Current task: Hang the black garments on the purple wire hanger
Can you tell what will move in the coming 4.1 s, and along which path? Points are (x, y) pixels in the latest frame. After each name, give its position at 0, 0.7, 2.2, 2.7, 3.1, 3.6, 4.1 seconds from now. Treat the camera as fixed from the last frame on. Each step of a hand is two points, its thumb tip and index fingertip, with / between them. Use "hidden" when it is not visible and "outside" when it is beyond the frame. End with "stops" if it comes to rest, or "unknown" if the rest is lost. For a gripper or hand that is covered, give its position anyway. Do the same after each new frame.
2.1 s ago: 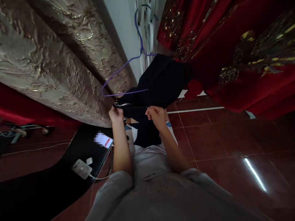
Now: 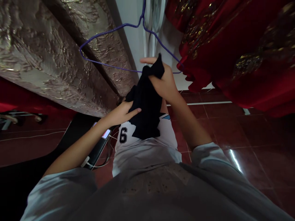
black garment: (147, 101) (145, 96) (157, 91) (163, 75) (148, 90) (135, 122) (147, 69)
purple wire hanger: (137, 43) (150, 40) (149, 36) (150, 22) (108, 48) (129, 80) (175, 27)
left hand: (141, 110)/(139, 110) (97, 76)/(96, 81) (119, 45)/(125, 42) (124, 48)/(119, 55) (114, 51)/(117, 59) (157, 87)/(145, 94) unknown
right hand: (143, 76)/(137, 66) (166, 75)/(169, 80) unknown

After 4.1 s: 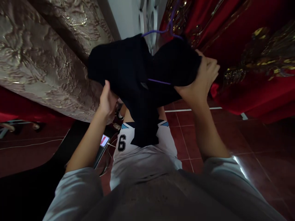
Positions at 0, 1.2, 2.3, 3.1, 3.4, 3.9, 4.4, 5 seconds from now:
black garment: (143, 80) (143, 90) (145, 85) (146, 86) (146, 86) (145, 82) (149, 89) (156, 82)
purple wire hanger: (166, 46) (154, 49) stops
right hand: (175, 80)/(197, 53) (149, 103)/(152, 112) (146, 110)/(145, 112) (146, 111)/(149, 117) (148, 112)/(149, 117) (159, 81)/(157, 91) (158, 72)/(157, 85) (142, 99)/(145, 106)

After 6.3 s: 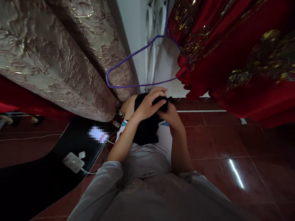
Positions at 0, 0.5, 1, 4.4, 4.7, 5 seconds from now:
black garment: (148, 122) (157, 116) (156, 112) (165, 84) (170, 85) (144, 106)
purple wire hanger: (154, 58) (154, 58) (154, 58) (164, 30) (177, 15) (126, 69)
left hand: (165, 100)/(167, 100) (147, 119)/(151, 117) (141, 115)/(138, 112) (135, 50)/(133, 42) (128, 36)/(151, 42) (137, 90)/(142, 76)
right hand: (156, 111)/(157, 101) (166, 95)/(168, 91) (172, 101)/(174, 95) unknown

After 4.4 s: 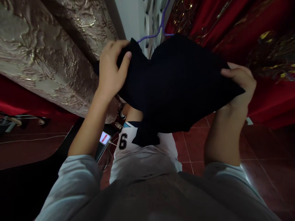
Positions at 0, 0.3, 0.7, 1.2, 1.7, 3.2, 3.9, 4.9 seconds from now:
black garment: (164, 86) (168, 87) (143, 108) (128, 118) (142, 76) (147, 87) (147, 90) (160, 93)
purple wire hanger: (160, 36) (171, 24) (125, 73) (93, 96) (140, 31) (152, 58) stops
left hand: (134, 55)/(132, 47) (125, 44)/(148, 48) (136, 93)/(141, 79) (92, 103)/(99, 103) unknown

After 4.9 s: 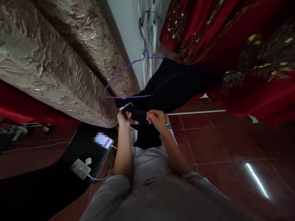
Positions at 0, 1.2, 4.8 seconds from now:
black garment: (159, 95) (153, 133) (146, 95)
purple wire hanger: (143, 69) (143, 69) (177, 63)
left hand: (127, 104)/(128, 107) (148, 134)/(148, 130) (107, 90)/(121, 94)
right hand: (148, 113)/(147, 120) (159, 123)/(160, 123) (179, 97)/(194, 77)

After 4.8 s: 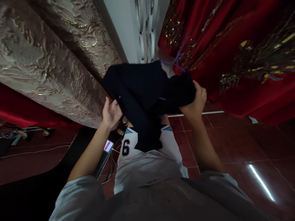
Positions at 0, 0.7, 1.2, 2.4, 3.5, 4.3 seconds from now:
black garment: (145, 98) (146, 97) (150, 95) (148, 97) (151, 92) (149, 93)
purple wire hanger: (174, 68) (151, 67) stops
left hand: (108, 94)/(122, 97) (130, 112)/(127, 110) (133, 117)/(128, 115) (143, 107)/(139, 106) (145, 111)/(142, 114) (144, 114)/(141, 117)
right hand: (178, 99)/(192, 80) (171, 102)/(176, 94) (150, 117)/(148, 124) (148, 118)/(149, 122) (151, 115)/(149, 125) (152, 115)/(152, 121)

